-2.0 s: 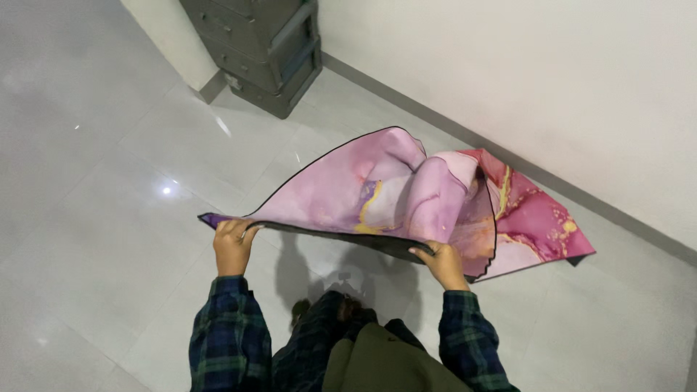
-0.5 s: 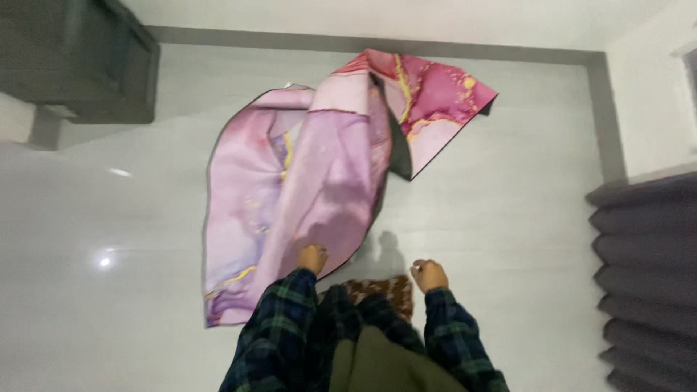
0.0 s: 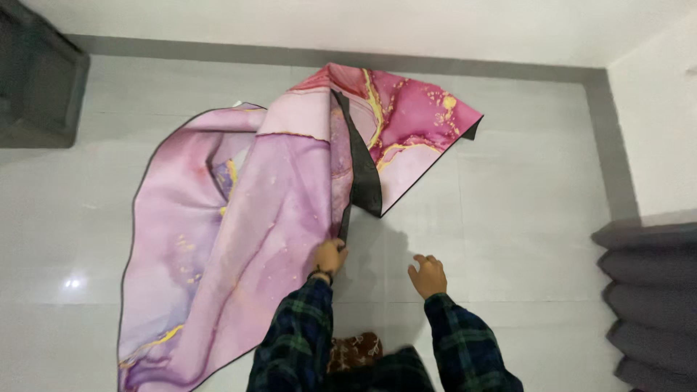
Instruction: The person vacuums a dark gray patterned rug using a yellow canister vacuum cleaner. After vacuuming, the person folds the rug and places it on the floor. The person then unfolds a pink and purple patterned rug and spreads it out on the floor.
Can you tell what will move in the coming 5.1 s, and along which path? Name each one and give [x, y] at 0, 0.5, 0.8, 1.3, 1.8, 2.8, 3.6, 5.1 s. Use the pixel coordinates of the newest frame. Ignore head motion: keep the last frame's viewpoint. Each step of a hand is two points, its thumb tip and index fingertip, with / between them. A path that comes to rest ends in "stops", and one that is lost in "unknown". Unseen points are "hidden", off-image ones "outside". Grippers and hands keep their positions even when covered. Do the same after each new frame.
pink and purple marbled rug: [289, 196] [324, 169] [327, 164] [338, 189] [345, 199] [357, 166] [357, 170] [490, 190]
left hand: [346, 251]/[342, 244] [381, 189]/[366, 177] [386, 176]/[384, 159] [388, 239]/[402, 234] [400, 258]/[409, 253] [351, 127]/[348, 109] [428, 183]/[433, 167] [571, 183]/[568, 181]
right hand: [410, 265]/[416, 256] [424, 211]/[428, 204] [433, 201]/[436, 194] [422, 182]/[432, 176] [422, 184]/[423, 183] [492, 217]/[496, 220] [488, 181]/[498, 167] [680, 287]/outside

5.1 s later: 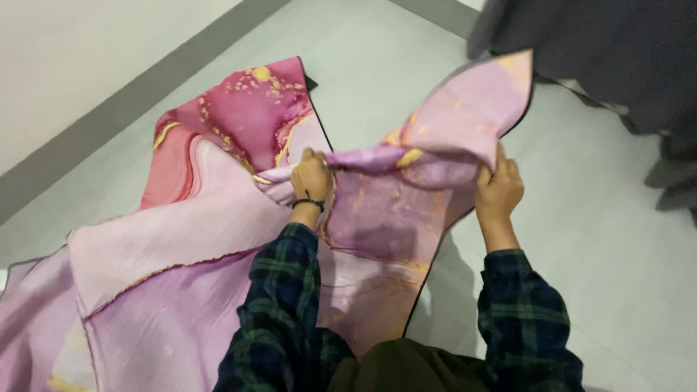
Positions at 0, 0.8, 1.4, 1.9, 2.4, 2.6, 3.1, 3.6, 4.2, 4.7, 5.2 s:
pink and purple marbled rug: [251, 245] [252, 284] [245, 286] [239, 313] [200, 350] [189, 384] [181, 354] [157, 354] [134, 376] [168, 359] [167, 382]
left hand: [324, 161]/[322, 161] [365, 247]/[370, 243] [327, 275]/[306, 250] [326, 281]/[304, 249] [216, 303]/[208, 291] outside outside outside outside outside outside
right hand: [485, 166]/[496, 143] [461, 223]/[480, 206] [376, 247]/[380, 231] [371, 252]/[377, 224] [299, 252]/[298, 230] [210, 336]/[199, 308] outside outside outside/[138, 390] outside/[167, 382] outside/[182, 382]

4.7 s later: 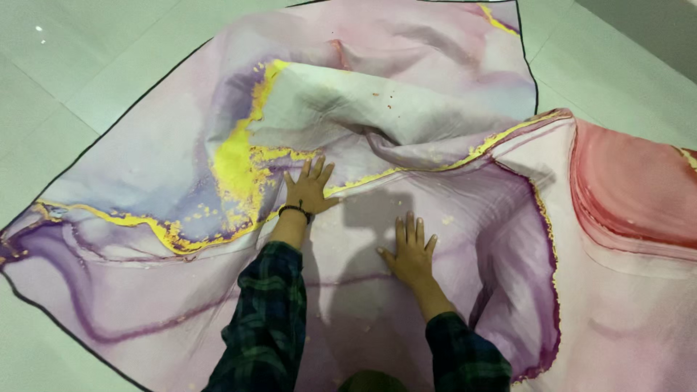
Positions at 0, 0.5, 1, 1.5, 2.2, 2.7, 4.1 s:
pink and purple marbled rug: [425, 218] [409, 231] [409, 239] [397, 213] [403, 207] [403, 197] [397, 184]
left hand: [338, 203]/[329, 166] [209, 239]/[176, 226] [166, 268]/[165, 277] [124, 244]/[107, 251] [356, 219]/[344, 186] [386, 191]/[351, 151] [416, 180]/[409, 175]
right hand: [378, 251]/[399, 218] [386, 257]/[400, 233] [318, 275]/[319, 247] [315, 288]/[319, 249] [384, 245]/[401, 217] [396, 218]/[426, 195] [468, 140]/[487, 124]

